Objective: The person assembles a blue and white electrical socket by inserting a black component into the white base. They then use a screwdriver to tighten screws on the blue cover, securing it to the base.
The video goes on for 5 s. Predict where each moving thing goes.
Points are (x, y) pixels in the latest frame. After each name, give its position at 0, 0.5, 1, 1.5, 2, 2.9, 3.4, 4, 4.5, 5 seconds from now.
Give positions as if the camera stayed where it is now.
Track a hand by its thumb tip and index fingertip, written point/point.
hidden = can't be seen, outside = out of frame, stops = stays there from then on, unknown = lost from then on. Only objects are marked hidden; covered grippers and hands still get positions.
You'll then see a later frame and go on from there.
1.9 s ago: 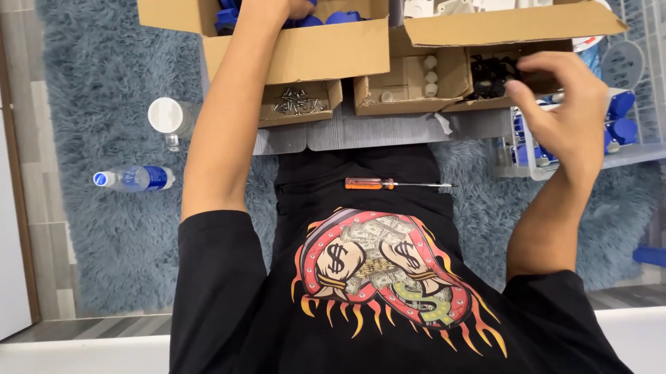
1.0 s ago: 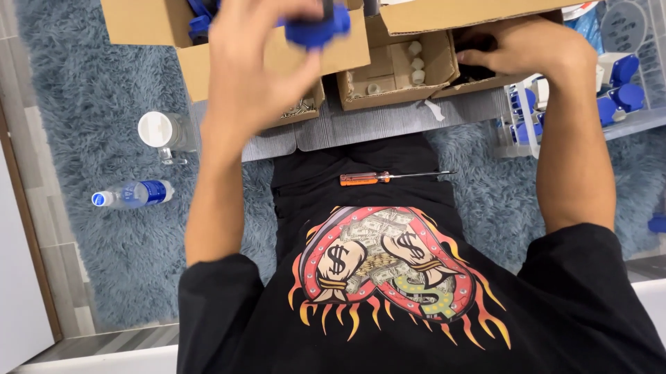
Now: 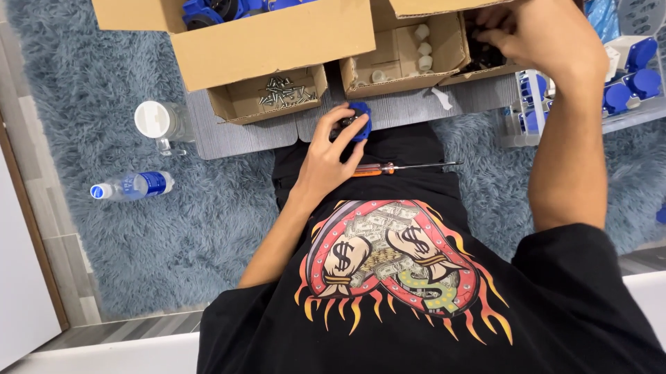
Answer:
black rubber gasket: hidden (489, 70) (369, 145) (363, 129) stops
left hand: (361, 137)/(366, 118) (369, 138)/(362, 119) (359, 148)/(358, 137) (347, 137)/(356, 137) (347, 133)/(354, 132) (349, 134)/(356, 131) (350, 136)/(355, 133) (347, 138)/(353, 138) (358, 148)/(347, 141) (364, 143)/(347, 119)
right hand: (489, 41)/(486, 33) (503, 61)/(517, 60) (385, 135)/(385, 137) (379, 126)/(379, 127) (379, 121)/(376, 123) (374, 123)/(373, 123) (374, 128)/(373, 128) (378, 129)/(377, 132) (378, 131)/(375, 133) (376, 135)/(375, 136)

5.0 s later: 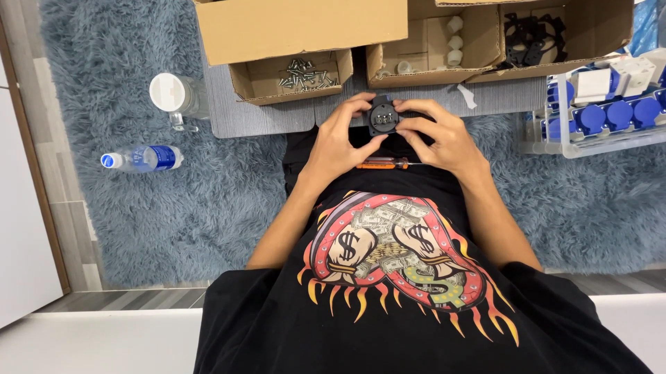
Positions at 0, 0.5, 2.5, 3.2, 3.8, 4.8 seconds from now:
blue socket cover with black core: (383, 115) (382, 116) (372, 130) (353, 119) (391, 135) (388, 139)
black rubber gasket: (383, 119) (382, 120) (371, 132) (354, 119) hidden hidden
white socket base: hidden hidden outside (401, 123) (408, 135) (406, 134)
left hand: (385, 135)/(370, 108) (385, 136)/(371, 106) (382, 147)/(368, 112) (356, 136)/(346, 98) (395, 152)/(393, 122) (395, 158)/(395, 127)
right hand: (398, 128)/(397, 128) (397, 129)/(396, 129) (540, 2)/outside (392, 146)/(408, 99) (385, 155)/(395, 108) (382, 155)/(392, 114)

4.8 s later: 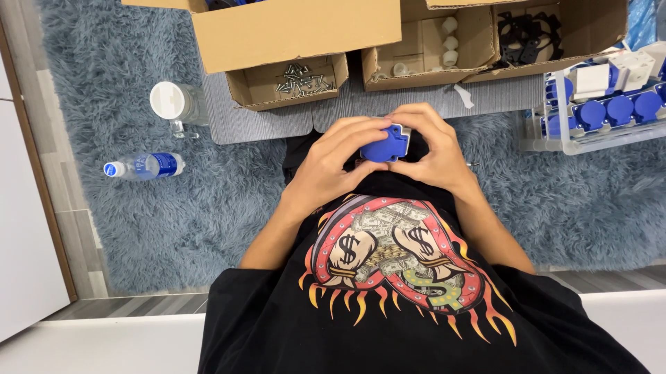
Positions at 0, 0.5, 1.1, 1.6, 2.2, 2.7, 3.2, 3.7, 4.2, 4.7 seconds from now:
blue socket cover with black core: (384, 144) (377, 157) (378, 157) (369, 154) (363, 148) (363, 149) (358, 146) (358, 146) (362, 147) (365, 151)
white socket base: (402, 139) (378, 131) (376, 133) (368, 130) (363, 128) stops
small white plug cap: hidden hidden hidden hidden hidden hidden (431, 42) (404, 124) (388, 129) (390, 130)
left hand: (391, 163)/(389, 133) (387, 166)/(374, 109) (391, 171)/(370, 118) (382, 168)/(363, 123) (372, 154)/(356, 122) (371, 154)/(358, 121) (366, 151)/(353, 119) (366, 149)/(352, 114) (372, 152)/(355, 112) (378, 160)/(357, 112)
right hand: (379, 159)/(388, 119) (376, 163)/(380, 132) (392, 166)/(387, 127) (435, 106)/(417, 89) (401, 62)/(392, 56) (391, 63)/(398, 61) (424, 57)/(429, 52) (403, 129)/(405, 119) (392, 134)/(387, 124) (389, 133)/(390, 124)

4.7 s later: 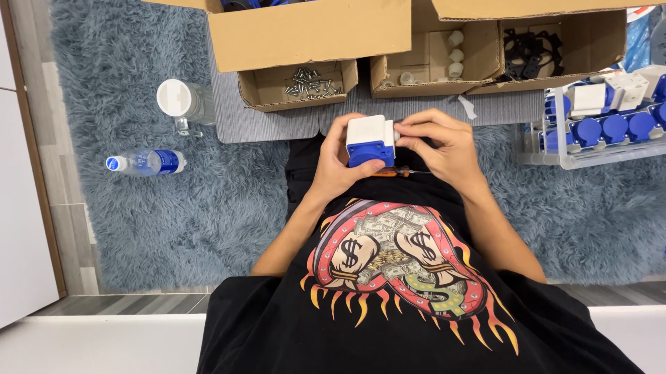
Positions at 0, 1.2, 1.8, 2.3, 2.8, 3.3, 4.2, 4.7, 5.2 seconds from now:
blue socket cover with black core: (370, 155) (371, 163) (375, 162) (373, 135) (376, 128) (380, 111) stops
white socket base: (369, 132) (373, 138) (374, 137) (369, 119) (375, 131) (378, 116) (375, 121) stops
orange-handled screwdriver: (398, 171) hidden hidden (387, 175) (496, 176) (434, 93) (442, 86) (486, 117) (489, 116)
small metal screw: hidden hidden hidden hidden hidden hidden (316, 77) (325, 110) (332, 116)
left hand: (383, 164)/(364, 116) (383, 177)/(370, 123) (389, 180)/(369, 115) (387, 155)/(370, 111) (394, 148)/(369, 106) (391, 137)/(364, 93) (335, 149)/(324, 127) (330, 117)/(323, 105) (326, 120)/(324, 117)
right hand: (395, 138)/(397, 129) (405, 150)/(401, 142) (404, 132)/(393, 158) (383, 182)/(388, 166) (467, 181)/(476, 159) (439, 106)/(515, 79) (419, 95)/(480, 74) (502, 120)/(568, 97) (517, 115)/(570, 90)

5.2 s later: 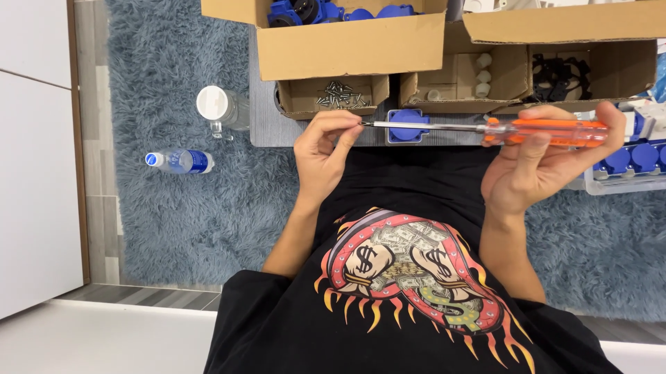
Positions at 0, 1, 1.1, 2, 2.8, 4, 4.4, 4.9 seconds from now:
orange-handled screwdriver: (517, 131) (568, 109) (557, 102) (501, 86) (491, 89) (488, 92) stops
small metal screw: (365, 124) (392, 142) (399, 148) (422, 132) stops
left hand: (358, 128)/(357, 125) (387, 147)/(379, 143) (400, 153)/(394, 139) (421, 141)/(418, 127) stops
right hand: (545, 131)/(598, 110) (569, 108)/outside (572, 100)/outside (494, 95)/(556, 20) (425, 109)/(525, 36) (488, 110)/(505, 38) (446, 113)/(484, 59) (446, 105)/(501, 44)

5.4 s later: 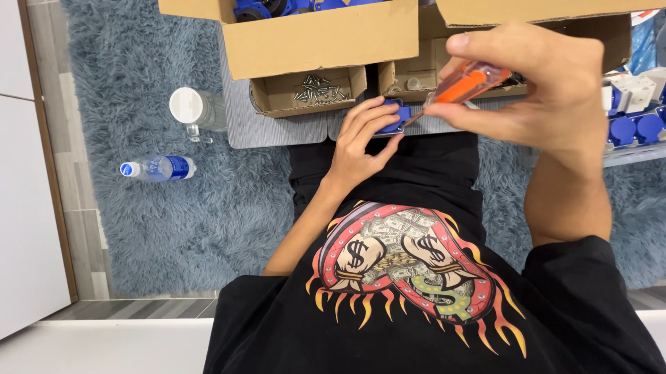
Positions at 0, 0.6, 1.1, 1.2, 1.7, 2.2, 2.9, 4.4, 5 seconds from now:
orange-handled screwdriver: (458, 87) (458, 89) (457, 94) (455, 94) (458, 99) (448, 100) (448, 106) (438, 73) (401, 65)
right hand: (422, 106)/(452, 47) (431, 95)/(458, 39) (421, 106)/(448, 56) (412, 107)/(448, 55) (466, 109)/(451, 58) (416, 115)/(440, 67) (463, 107)/(445, 74) (442, 70)/(505, 42) (393, 69)/(429, 38)

